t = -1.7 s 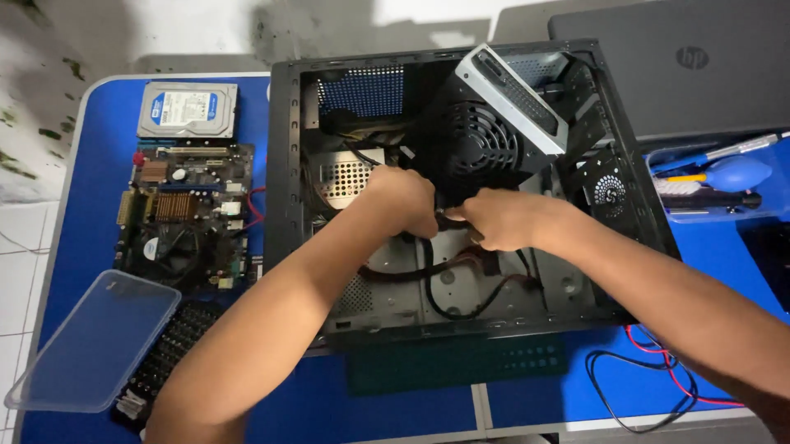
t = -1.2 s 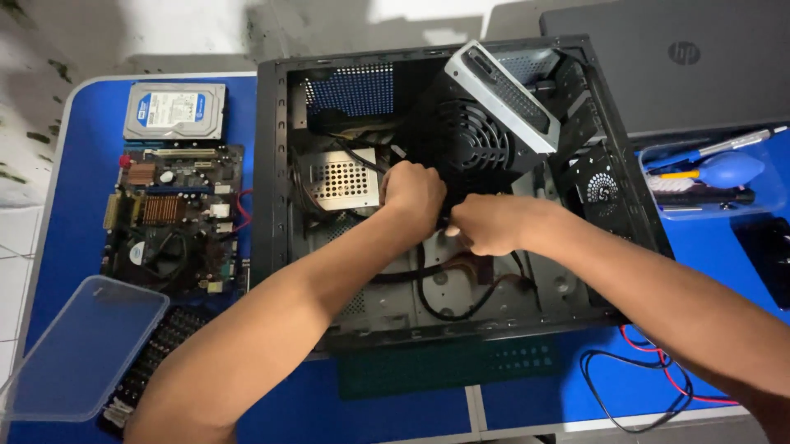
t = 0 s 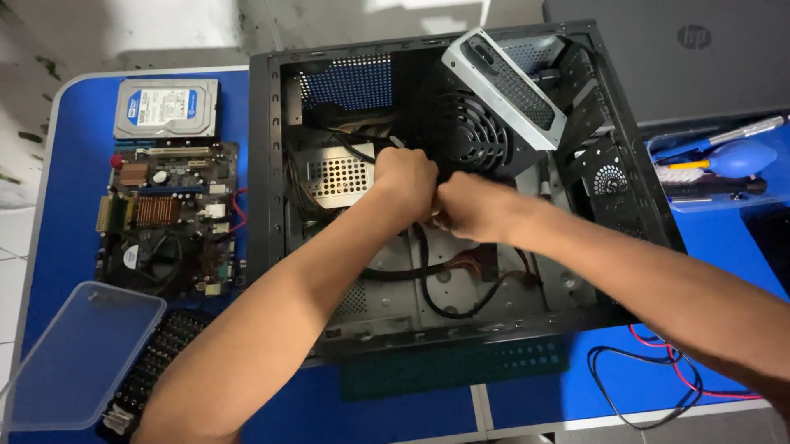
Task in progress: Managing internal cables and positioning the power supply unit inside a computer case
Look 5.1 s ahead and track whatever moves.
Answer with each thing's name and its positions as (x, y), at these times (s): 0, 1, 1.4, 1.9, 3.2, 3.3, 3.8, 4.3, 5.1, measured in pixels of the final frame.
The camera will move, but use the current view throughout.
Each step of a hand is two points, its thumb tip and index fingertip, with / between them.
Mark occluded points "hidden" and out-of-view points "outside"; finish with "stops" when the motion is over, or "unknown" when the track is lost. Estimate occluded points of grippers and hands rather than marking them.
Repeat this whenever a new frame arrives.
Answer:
black and silver power supply unit: (481, 116) (481, 116) (482, 120) (481, 124) (468, 137) (466, 138) (457, 139) (456, 142) (452, 138)
black sleeved power cable bundle: (412, 247) (395, 238) stops
small metal screw: hidden (551, 39) (558, 30) (529, 49) (554, 30) (554, 31) (555, 40) (552, 37) (510, 160)
left hand: (419, 192)/(413, 188) (455, 180)/(403, 160) (472, 101)/(428, 64) (487, 62)/(409, 83) (466, 82)/(431, 81) (465, 87)/(437, 77) (451, 97)/(437, 77) (444, 96)/(434, 78) (443, 76)/(433, 64)
right hand: (437, 227)/(447, 232) (566, 26)/(555, 34) (556, 34)/(562, 26) (531, 59)/(530, 40) (562, 29)/(549, 25) (561, 31)/(549, 27) (560, 38)/(546, 43) (551, 49)/(541, 65) (522, 167)/(504, 155)

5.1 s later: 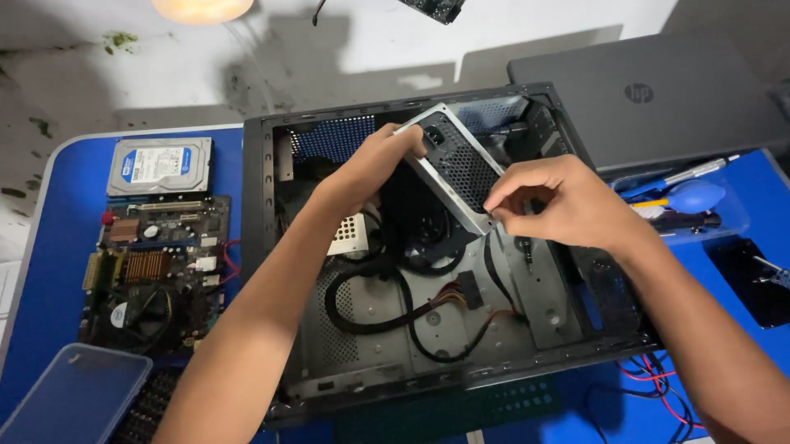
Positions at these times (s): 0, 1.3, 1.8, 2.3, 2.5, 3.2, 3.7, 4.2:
left hand: (424, 140)/(414, 127) (420, 143)/(415, 157) (420, 146)/(414, 157) (421, 146)/(415, 158) (421, 143)/(412, 156) (421, 146)/(416, 158) (431, 136)/(411, 135) (435, 137)/(409, 136)
right hand: (500, 219)/(483, 209) (504, 233)/(498, 227) (503, 230)/(494, 228) (499, 234)/(480, 222) (503, 236)/(486, 226) (500, 237)/(493, 226) (448, 314)/(439, 311) (466, 285)/(445, 279)

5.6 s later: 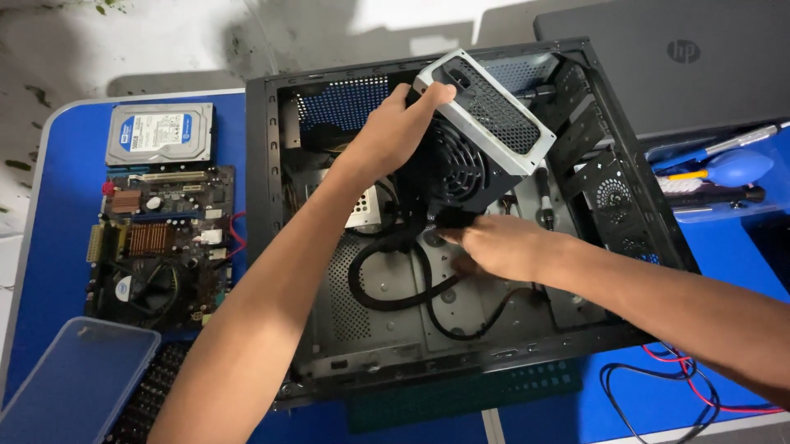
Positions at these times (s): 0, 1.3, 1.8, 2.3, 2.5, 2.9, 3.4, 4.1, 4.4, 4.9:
left hand: (449, 88)/(403, 84) (450, 90)/(404, 84) (453, 91)/(405, 85) (453, 90)/(406, 86) (452, 91)/(417, 94) (452, 96)/(408, 89) (447, 107)/(413, 92) (443, 117)/(421, 98) (443, 119)/(427, 99) (448, 99)/(416, 100)
right hand: (485, 247)/(442, 236) (491, 239)/(442, 246) (490, 263)/(490, 262) (473, 246)/(455, 253) (479, 246)/(446, 246) (470, 248)/(447, 245) (477, 240)/(434, 235) (468, 237)/(441, 237) (463, 238)/(444, 240) (451, 240)/(449, 240)

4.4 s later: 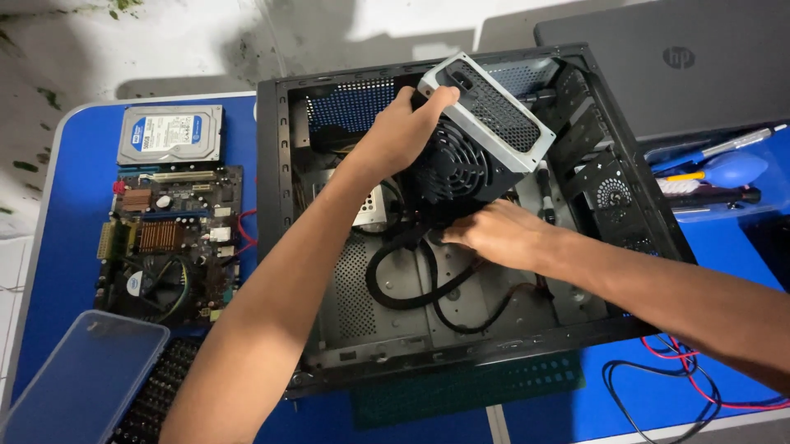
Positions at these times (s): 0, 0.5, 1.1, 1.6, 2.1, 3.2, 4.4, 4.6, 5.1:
small metal screw: hidden hidden (517, 119) (530, 119) (525, 140) (523, 162) stops
left hand: (445, 118)/(429, 100) (450, 98)/(418, 100) (446, 104)/(419, 99) (444, 91)/(434, 111) (447, 93)/(408, 86) stops
right hand: (464, 236)/(446, 238) (454, 234)/(452, 235) (516, 128)/(525, 110) (538, 120)/(527, 113) (532, 151)/(523, 134) (536, 171)/(519, 155) (536, 167)/(527, 157) (534, 168)/(527, 159) (532, 167)/(527, 164)

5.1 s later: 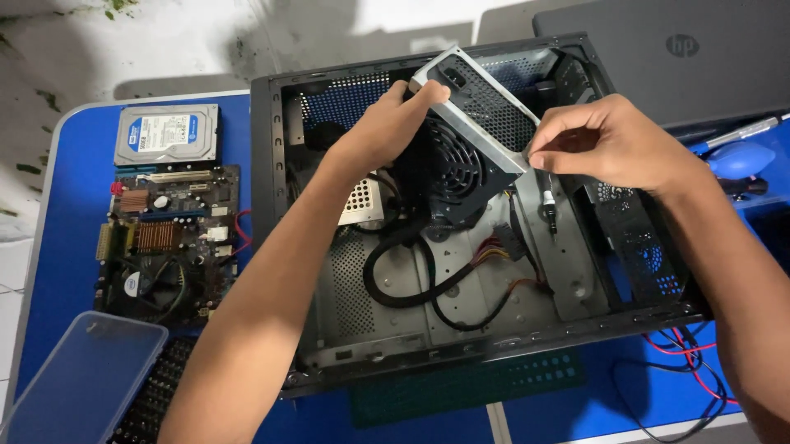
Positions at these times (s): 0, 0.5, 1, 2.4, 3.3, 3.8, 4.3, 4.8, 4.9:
left hand: (444, 92)/(403, 82) (443, 92)/(402, 82) (443, 92)/(404, 82) (444, 93)/(434, 110) (447, 94)/(420, 91) (447, 92)/(406, 83) (448, 90)/(404, 87) (451, 94)/(415, 86) (450, 90)/(411, 85)
right hand: (533, 165)/(528, 163) (536, 161)/(521, 153) (531, 162)/(532, 164) (525, 158)/(545, 171) (536, 185)/(528, 171) (538, 177)/(536, 169) (472, 259)/(477, 256) (478, 246)/(484, 253) (473, 248)/(477, 254)

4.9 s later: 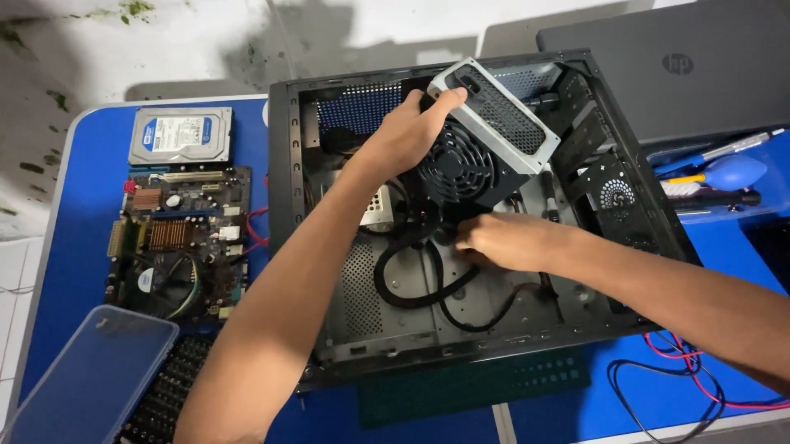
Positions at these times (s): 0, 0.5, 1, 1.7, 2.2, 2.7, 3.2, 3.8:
left hand: (463, 96)/(422, 92) (461, 82)/(411, 94) (461, 80)/(409, 97) (464, 80)/(411, 96) (476, 84)/(416, 100) (466, 74)/(428, 96) (470, 95)/(439, 111) (462, 75)/(442, 82)
right hand: (477, 251)/(481, 257) (486, 243)/(474, 250) (498, 253)/(454, 240) (460, 241)/(471, 254) (467, 252)/(465, 255) (444, 239)/(445, 247) (505, 147)/(485, 147) (539, 106)/(557, 137)

